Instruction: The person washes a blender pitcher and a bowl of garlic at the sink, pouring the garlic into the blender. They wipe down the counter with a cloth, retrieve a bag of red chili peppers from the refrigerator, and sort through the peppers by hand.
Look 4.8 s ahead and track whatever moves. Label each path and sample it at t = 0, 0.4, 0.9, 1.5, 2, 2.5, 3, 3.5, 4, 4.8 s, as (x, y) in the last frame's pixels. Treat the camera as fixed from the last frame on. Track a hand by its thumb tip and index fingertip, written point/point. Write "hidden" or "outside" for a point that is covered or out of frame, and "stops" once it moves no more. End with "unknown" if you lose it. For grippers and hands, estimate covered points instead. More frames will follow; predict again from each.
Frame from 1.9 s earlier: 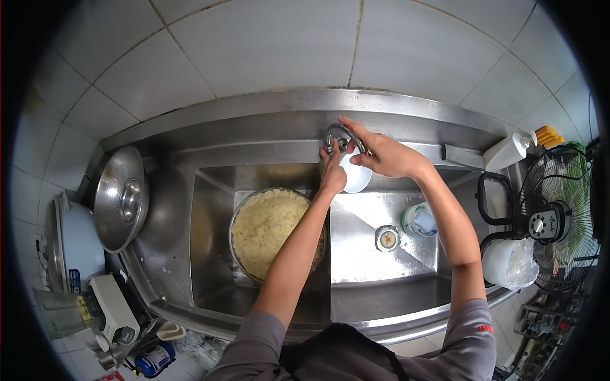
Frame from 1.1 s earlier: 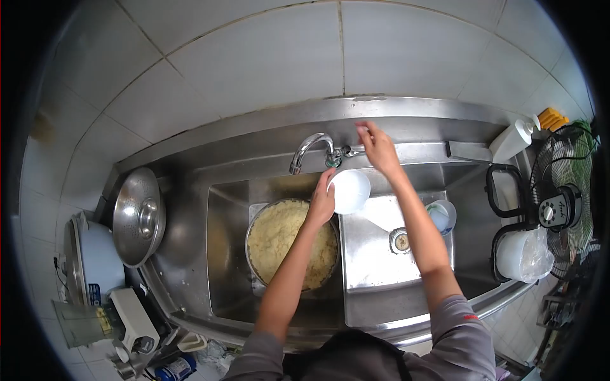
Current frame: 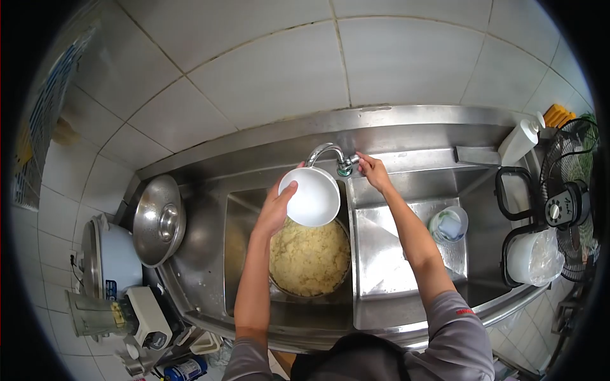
small white bowl: (310, 196) (322, 198) (392, 202) (388, 200) (324, 274) (309, 287) (305, 283) (303, 281) (321, 272) (330, 309)
left hand: (296, 183)/(302, 173) (307, 185)/(311, 174) (374, 188)/(377, 174) (369, 189)/(369, 171) (313, 267)/(315, 253) (297, 281)/(298, 267) (294, 278)/(296, 264) (292, 276)/(295, 264) (309, 269)/(311, 258) (324, 309)/(328, 311)
right hand: (360, 160)/(357, 154) (359, 162)/(356, 156) (360, 163)/(358, 156) (364, 166)/(360, 156) (361, 163)/(356, 154) (362, 164)/(356, 153) (368, 153)/(367, 153) (360, 152)/(361, 156) (360, 152)/(360, 160) (356, 308)/(355, 266)

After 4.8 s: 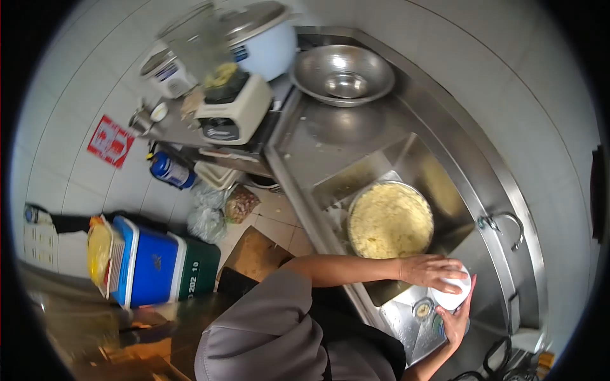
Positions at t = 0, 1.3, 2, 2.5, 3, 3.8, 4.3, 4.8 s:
small white bowl: (451, 287) (196, 90) stops
small tan rag: hidden (228, 110) (189, 122) (189, 125) (229, 119) (221, 124) (208, 120) (190, 132)
left hand: (442, 282)/(459, 287) (158, 204)/(164, 203) (183, 104)/(185, 103) (185, 104)/(187, 102) (181, 156)/(184, 162) (192, 150)/(198, 156) (184, 142)/(191, 146) unknown
right hand: (443, 302)/(470, 279) (198, 92)/(199, 98) (178, 117)/(180, 112) (182, 117)/(182, 112) (216, 107)/(221, 102) (208, 114)/(211, 109) (199, 110)/(196, 112) (180, 120)/(179, 121)

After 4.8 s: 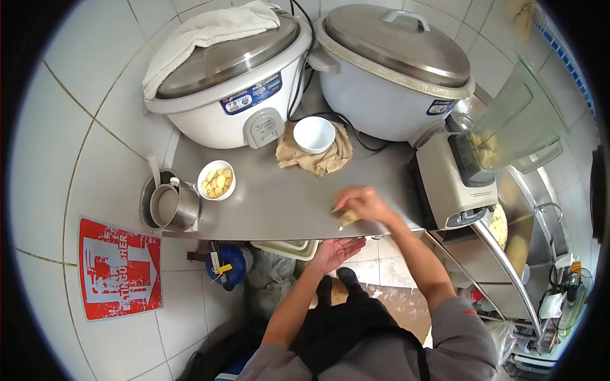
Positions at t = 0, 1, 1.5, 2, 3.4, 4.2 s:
small tan rag: (348, 215) (317, 223) (349, 221) (333, 231) (441, 252) (541, 311)
right hand: (352, 202)/(344, 205) (299, 230)/(292, 222) (349, 229)/(340, 222) (320, 249)/(309, 238) (431, 262)/(429, 250) (547, 308)/(548, 305)

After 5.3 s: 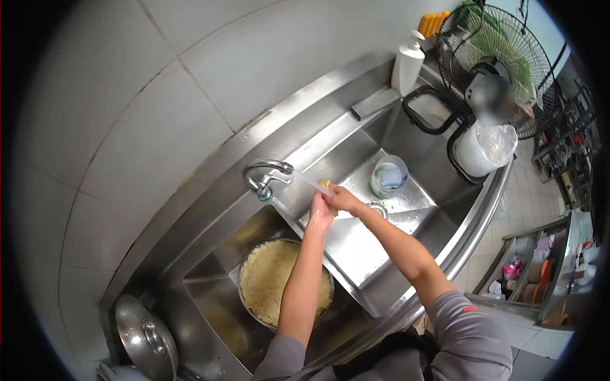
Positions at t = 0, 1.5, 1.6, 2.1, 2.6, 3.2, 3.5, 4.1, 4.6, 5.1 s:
small tan rag: (326, 187) (339, 202) (340, 197) (362, 214) (420, 207) (485, 197) (511, 192) hidden hidden hidden
left hand: (319, 186)/(330, 187) (337, 193)/(338, 188) (336, 190)/(338, 181) (356, 203)/(359, 200) (404, 256)/(403, 254) (436, 255)/(441, 253) (502, 211)/(510, 211) (541, 198)/(541, 191) (547, 181)/(545, 178) (552, 161)/(548, 157)
right hand: (325, 189)/(324, 184) (284, 151)/(285, 153) (325, 148)/(326, 153) (364, 202)/(368, 204) (378, 228)/(371, 223) (416, 216)/(417, 215) (518, 198)/(508, 191) (531, 232)/(532, 227) (562, 220)/(560, 218) (580, 224)/(581, 229)

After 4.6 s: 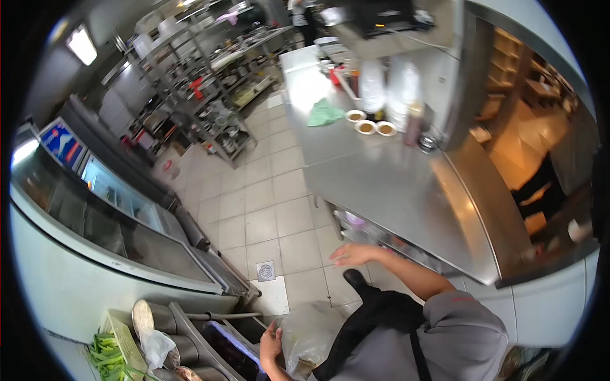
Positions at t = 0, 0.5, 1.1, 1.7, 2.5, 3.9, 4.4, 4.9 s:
green cleaning cloth: (324, 114) (319, 112) (245, 138) (301, 87) (289, 48) (272, 83) (319, 89) (332, 87)
left hand: (280, 330)/(274, 324) (233, 278)/(230, 279) (243, 136)/(252, 137) (245, 124)/(245, 126) (243, 106)/(243, 109) (266, 74)/(271, 76) (261, 101)/(264, 95) (214, 129)/(214, 133)
right hand: (336, 266)/(331, 259) (311, 117)/(319, 111) (250, 123)/(250, 132) (291, 88)/(297, 81) (286, 41)/(289, 43) (271, 69)/(274, 70) (303, 70)/(311, 68) (232, 101)/(234, 98)

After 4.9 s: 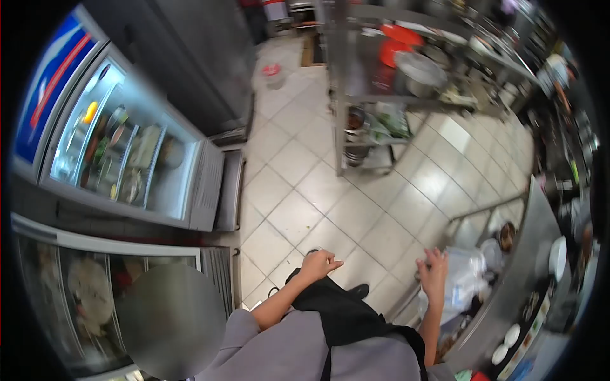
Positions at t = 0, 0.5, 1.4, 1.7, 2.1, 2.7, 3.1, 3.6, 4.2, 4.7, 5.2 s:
glass refrigerator door: (110, 300) (110, 300) (89, 280) (88, 323) outside hidden outside stops
clear plastic tray of red chilies: hidden hidden hidden (58, 304) (58, 304) (58, 304) (55, 307) (85, 310) (184, 294) (197, 297) (187, 296)
green and red printed plastic bag: hidden hidden hidden hidden (44, 301) (44, 301) (50, 306) (60, 313) (163, 304) (170, 309) hidden
left hand: (338, 262)/(332, 261) (203, 255)/(200, 254) (47, 235)/(50, 244) (69, 334)/(70, 334) unknown
right hand: (419, 264)/(427, 253) (302, 221)/(302, 214) (114, 236)/(117, 244) (158, 259)/(164, 262) (160, 295)/(164, 294) (57, 306)/(51, 300) (49, 303)/(46, 301) (75, 290)/(70, 295) (178, 283)/(176, 288) (175, 300)/(166, 299) (160, 290)/(164, 288)

